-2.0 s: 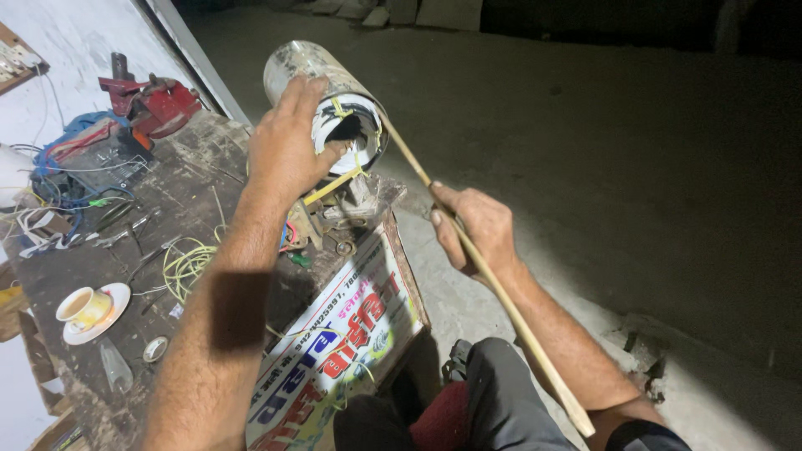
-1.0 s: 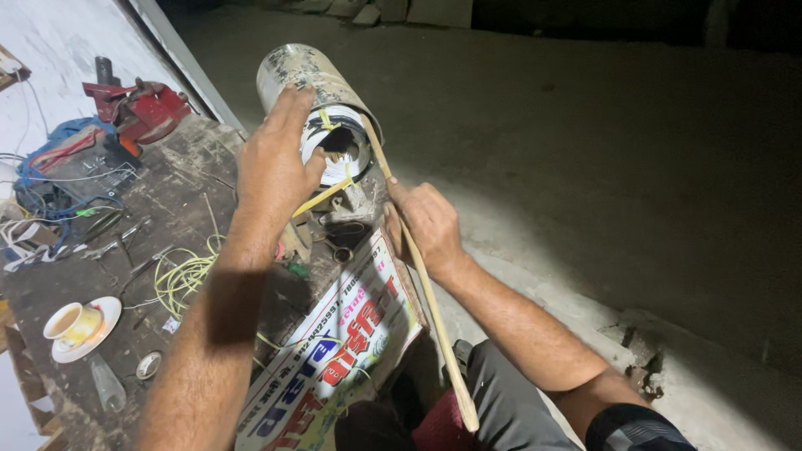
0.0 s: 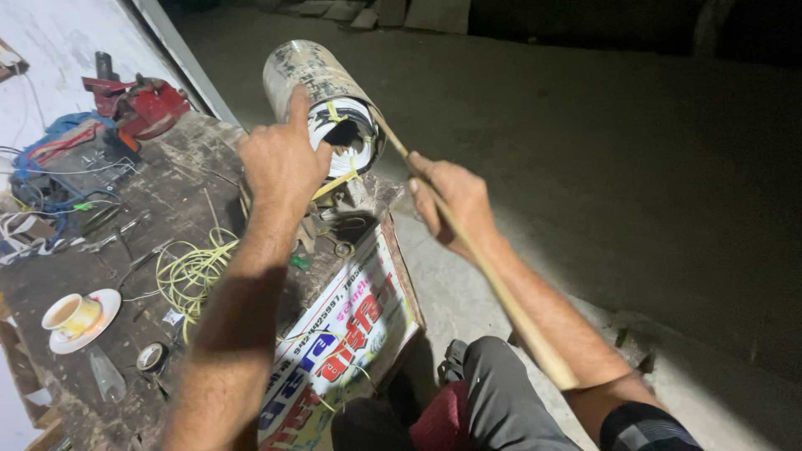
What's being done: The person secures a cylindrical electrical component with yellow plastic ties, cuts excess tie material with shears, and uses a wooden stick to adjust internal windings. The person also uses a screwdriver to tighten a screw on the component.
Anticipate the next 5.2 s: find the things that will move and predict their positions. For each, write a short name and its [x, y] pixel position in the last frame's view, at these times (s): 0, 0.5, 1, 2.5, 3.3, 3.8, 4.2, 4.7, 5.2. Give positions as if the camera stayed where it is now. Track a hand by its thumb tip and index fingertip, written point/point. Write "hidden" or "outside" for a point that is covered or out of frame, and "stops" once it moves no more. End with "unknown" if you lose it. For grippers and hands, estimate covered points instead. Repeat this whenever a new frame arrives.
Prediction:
long wooden stick: [471, 248] [400, 269] [487, 218] [471, 216] [417, 250] [503, 96] [467, 205] [513, 117] [508, 155]
right hand: [411, 183]/[410, 160] [368, 192]/[367, 165] [383, 152]/[374, 126] [372, 167]/[393, 172] [330, 195]/[360, 189] [397, 109]/[431, 120] [369, 175]/[385, 182] [454, 95]/[459, 130] [474, 117]/[450, 148]

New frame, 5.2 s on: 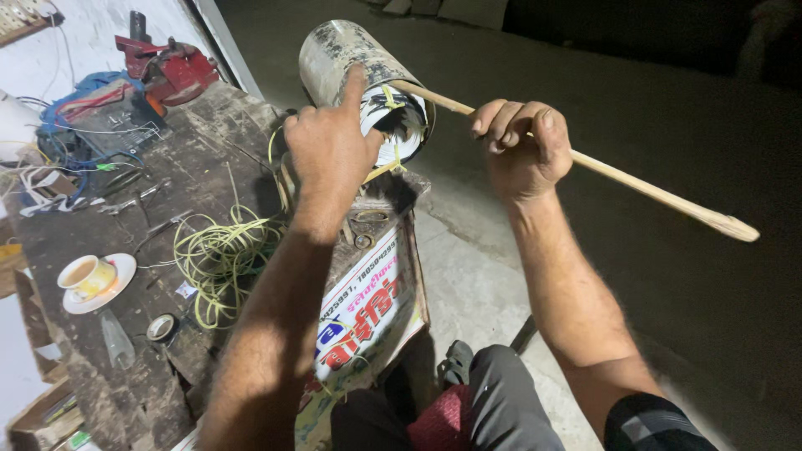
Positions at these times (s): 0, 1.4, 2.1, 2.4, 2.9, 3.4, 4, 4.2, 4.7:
long wooden stick: [579, 158] [593, 171] [587, 200] [549, 230] [533, 250] [649, 311] [498, 164] [474, 160] [504, 221]
left hand: [375, 136]/[354, 63] [378, 133]/[357, 59] [376, 140]/[360, 68] [375, 136]/[355, 65] [365, 135]/[349, 67] [371, 140]/[349, 63] [361, 151]/[352, 65] stops
right hand: [549, 114]/[514, 144] [561, 133]/[532, 159] [533, 179]/[506, 191] [495, 213]/[469, 207] [488, 201]/[460, 198] [532, 242]/[513, 247] [402, 129]/[415, 158] [388, 137]/[405, 160] [453, 137]/[447, 179]

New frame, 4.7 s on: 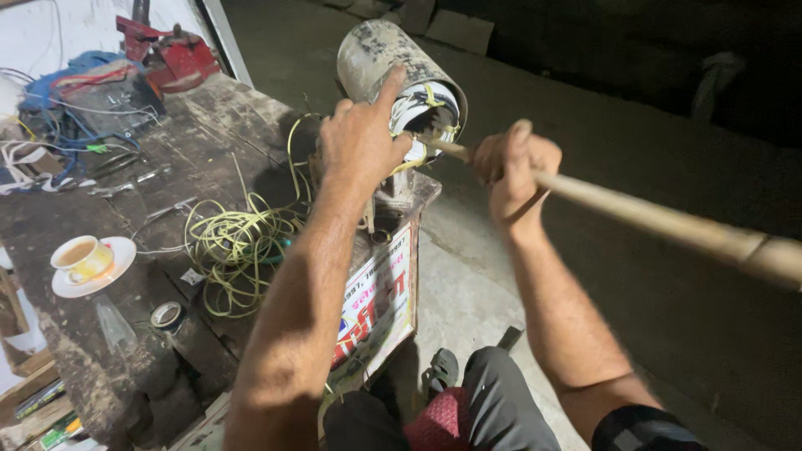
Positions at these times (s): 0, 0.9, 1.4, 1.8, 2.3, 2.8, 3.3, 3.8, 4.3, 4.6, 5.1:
long wooden stick: [601, 200] [599, 197] [535, 219] [389, 304] [310, 175] [286, 188] stops
green-handled screwdriver: [325, 240] [325, 240] [325, 240] [325, 240] [325, 240] [327, 246] [452, 231] [431, 188] [378, 202] [373, 201] [410, 202]
left hand: [405, 143]/[397, 64] [405, 141]/[395, 61] [296, 261]/[280, 226] [302, 427]/[295, 418] [342, 370]/[332, 360] [395, 366]/[391, 356] [395, 369]/[391, 358] [411, 384]/[408, 372] [414, 395]/[413, 385] [410, 405]/[408, 393] [358, 365]/[356, 357]
right hand: [522, 135]/[497, 176] [500, 139]/[494, 179] [480, 272]/[494, 268] [407, 305]/[394, 295] [344, 211]/[336, 193] [328, 257]/[333, 239] [466, 243]/[477, 246] [423, 191]/[447, 216] [361, 226]/[394, 245] [351, 234]/[382, 244] [401, 224]/[432, 180]

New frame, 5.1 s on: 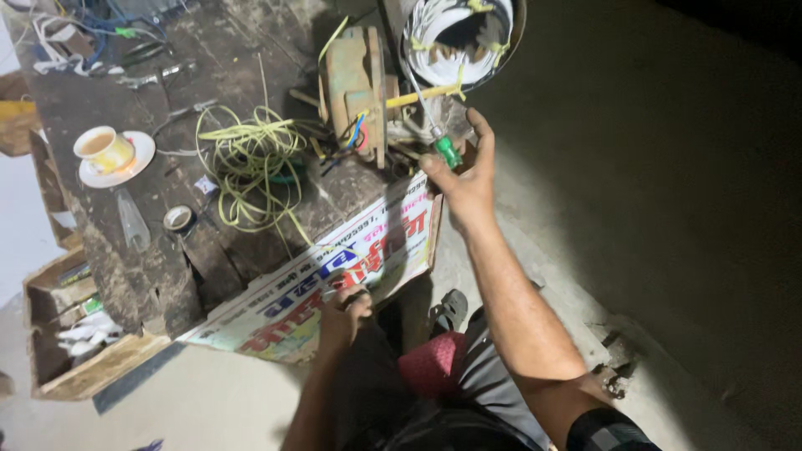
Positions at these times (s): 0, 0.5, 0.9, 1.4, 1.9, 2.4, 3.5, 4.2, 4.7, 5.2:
green-handled screwdriver: [437, 135] [432, 136] [432, 136] [432, 136] [432, 136] [432, 136] [415, 129] [419, 145] [424, 146] [412, 138]
yellow plastic tie strip: [336, 266] [354, 266] [408, 257] [505, 239] [513, 228] [460, 191] [484, 178] [509, 173] [519, 173] [516, 120]
left hand: [365, 297]/[365, 289] [382, 272]/[359, 259] [402, 269]/[418, 290] [300, 289]/[312, 308] [267, 301]/[282, 321] [396, 312]/[400, 317] [407, 127]/[425, 120] [433, 129]/[437, 147] [441, 130]/[442, 145] [414, 117]/[437, 116]
right hand: [424, 161]/[468, 112] [398, 282]/[395, 293] [456, 216]/[441, 219] [568, 177]/[556, 175] [712, 104]/[705, 98] [507, 123]/[514, 104] [497, 97]/[492, 75] [531, 198]/[525, 199] [540, 218]/[532, 175] [533, 123]/[538, 111]

